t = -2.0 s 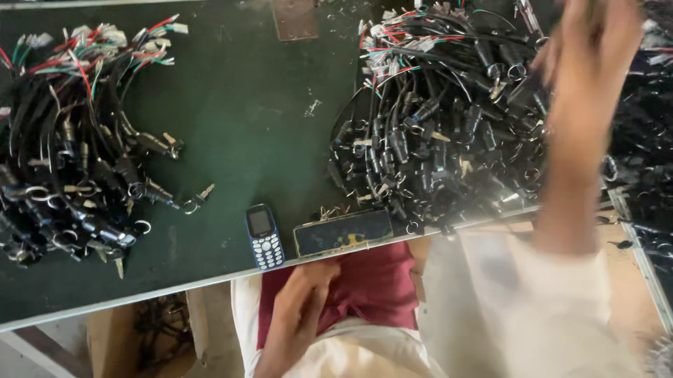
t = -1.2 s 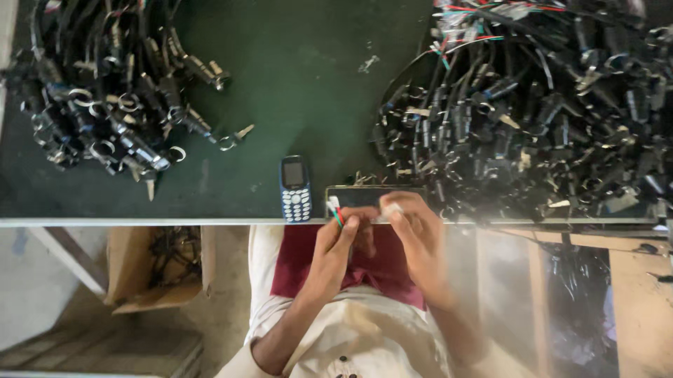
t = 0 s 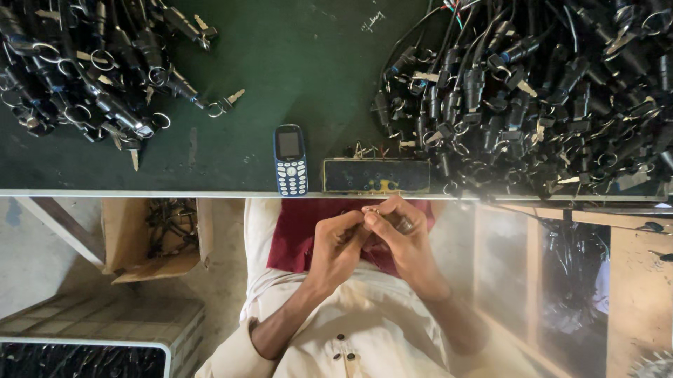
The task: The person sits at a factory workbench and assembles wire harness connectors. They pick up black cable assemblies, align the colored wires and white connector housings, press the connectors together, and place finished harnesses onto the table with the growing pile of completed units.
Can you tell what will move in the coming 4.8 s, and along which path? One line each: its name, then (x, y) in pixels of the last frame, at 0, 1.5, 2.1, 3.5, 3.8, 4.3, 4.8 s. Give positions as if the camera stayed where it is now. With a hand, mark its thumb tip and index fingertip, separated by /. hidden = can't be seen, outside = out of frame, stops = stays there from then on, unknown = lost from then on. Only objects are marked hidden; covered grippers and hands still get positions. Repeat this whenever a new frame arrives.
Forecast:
black ignition switch wire harness: (366, 229) (395, 241) (397, 239) (402, 233) (405, 228) (403, 228) (403, 218)
left hand: (371, 222)/(372, 230) (400, 199)/(396, 214) (400, 190)/(405, 205) (395, 178)/(391, 188) (400, 171)/(394, 185) (397, 166)/(391, 181) (405, 145)/(398, 166)
right hand: (372, 215)/(374, 219) (447, 205)/(434, 202) (413, 190)/(409, 197) (410, 180)/(412, 179) (416, 174)/(419, 173) (415, 164)/(418, 165) (471, 185)/(456, 176)

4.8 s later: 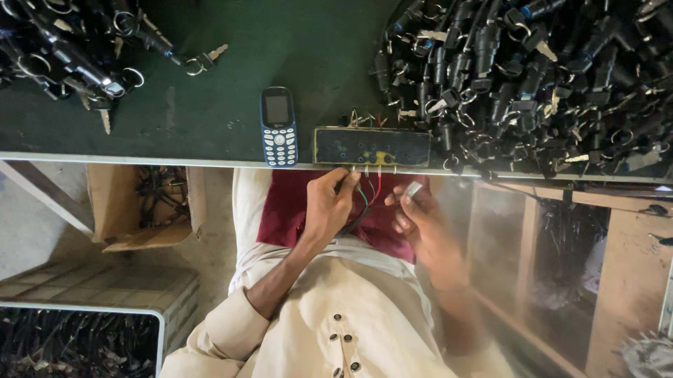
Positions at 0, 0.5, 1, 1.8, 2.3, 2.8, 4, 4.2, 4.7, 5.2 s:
black ignition switch wire harness: (355, 220) (356, 221) (357, 219) (364, 198) (374, 194) (364, 210) (380, 206) (383, 214) (244, 83) outside
black-headed keys on a ring: hidden hidden hidden hidden hidden (432, 224) (461, 190) (448, 198) hidden hidden
left hand: (357, 170)/(353, 183) (358, 172)/(355, 186) (361, 164)/(359, 177) (375, 180)/(385, 181) (383, 158)/(392, 165) (416, 241)/(438, 209) (416, 229)/(425, 193) (412, 235)/(424, 200) outside/(508, 321) outside
right hand: (406, 198)/(398, 189) (397, 186)/(387, 199) (400, 176)/(391, 190) (384, 209)/(365, 200) (396, 191)/(384, 175) (437, 216)/(428, 221) (477, 183)/(461, 154) (462, 194)/(449, 162) (593, 184)/(563, 157) outside

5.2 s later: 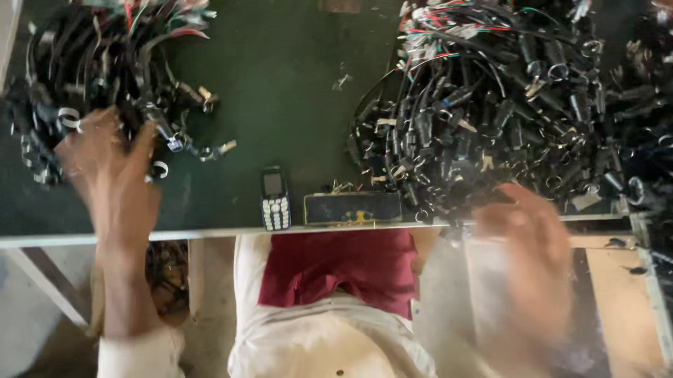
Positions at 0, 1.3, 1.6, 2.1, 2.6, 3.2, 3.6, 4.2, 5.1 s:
black ignition switch wire harness: (142, 89) (195, 109) stops
black ignition switch wire harness: hidden hidden (369, 214) (361, 237) (353, 239) (352, 245) (358, 249) (352, 252) (352, 247)
left hand: (143, 163)/(165, 124) (359, 235)/(366, 204) (368, 204)/(376, 192) (361, 234)/(372, 246) (351, 228)/(356, 224) (358, 236)/(364, 241) (364, 244)/(370, 252) stops

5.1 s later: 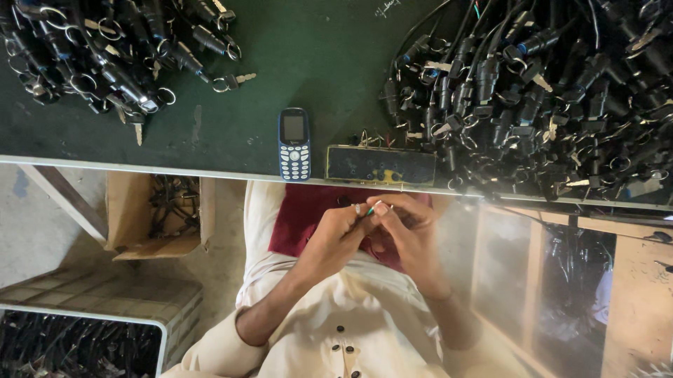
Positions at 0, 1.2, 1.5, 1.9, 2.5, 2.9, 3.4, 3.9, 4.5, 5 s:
black ignition switch wire harness: (363, 220) (358, 222) (358, 223) (357, 221) (372, 236) (375, 235) (374, 235) (373, 238) stops
left hand: (378, 216)/(383, 224) (372, 225)/(378, 234) (374, 224)/(377, 233) (354, 206)/(364, 205) (379, 207)/(380, 216) (385, 199)/(386, 206) (387, 194)/(386, 200) (385, 201)/(385, 208) (385, 198)/(385, 201) (378, 198)/(374, 207)
right hand: (384, 209)/(376, 201) (378, 209)/(372, 212) (378, 209)/(374, 213) (407, 221)/(391, 194) (408, 208)/(403, 210) (412, 204)/(409, 203) (404, 207)/(400, 202) (403, 209)/(400, 207) (401, 206)/(397, 206) (398, 198)/(393, 204)

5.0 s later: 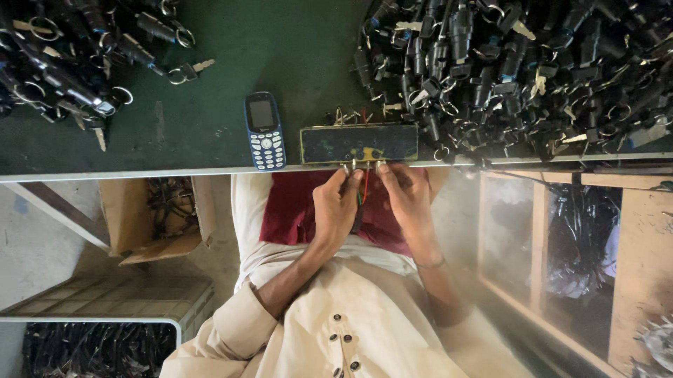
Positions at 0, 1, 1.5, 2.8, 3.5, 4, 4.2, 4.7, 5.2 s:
black ignition switch wire harness: (357, 218) (358, 220) (357, 221) (356, 218) (354, 203) (352, 209) (353, 214) (355, 206) (356, 208)
black-headed keys on a ring: hidden hidden hidden hidden hidden hidden (442, 215) outside (437, 149)
left hand: (359, 172)/(357, 182) (359, 174)/(351, 187) (349, 176)/(342, 196) (343, 163)/(362, 171) (341, 210)/(344, 198) (389, 228)/(395, 214) (406, 234)/(410, 208) (394, 219)/(393, 192) (389, 220)/(385, 188)
right hand: (382, 169)/(379, 177) (371, 178)/(364, 176) (369, 178)/(367, 176) (379, 211)/(359, 202) (411, 217)/(404, 209) (432, 230)/(419, 213) (454, 225)/(443, 210) (642, 162)/(671, 123) (436, 169)/(421, 131)

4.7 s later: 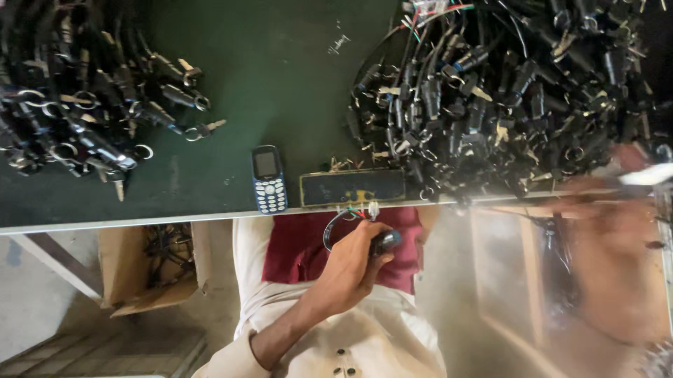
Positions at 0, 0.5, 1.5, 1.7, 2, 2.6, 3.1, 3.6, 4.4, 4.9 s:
black ignition switch wire harness: (355, 246) (356, 248) (351, 251) (352, 254) (353, 256) (361, 270) (122, 70) (93, 104) stops
black ignition switch wire harness: hidden hidden hidden hidden hidden hidden hidden (613, 7) (350, 163) (354, 214)
black-headed keys on a ring: (636, 176) (423, 194) (413, 221) (409, 215) (402, 227) (427, 258) (169, 160) (147, 157) stops
left hand: (391, 257)/(388, 232) (386, 258)/(381, 229) (381, 259)/(372, 239) (387, 265)/(375, 242) (381, 262)/(373, 245) (404, 304)/(418, 275) (166, 150)/(175, 121) (305, 234)/(312, 218) (339, 190)/(341, 162) (349, 212)/(354, 208)
right hand: (586, 202)/(602, 170) (422, 212)/(408, 179) (408, 229)/(404, 216) (403, 226)/(403, 216) (393, 240)/(394, 229) (421, 265)/(423, 238) (512, 217)/(497, 216) (574, 11)/outside (357, 225)/(365, 203) (380, 178)/(362, 184)

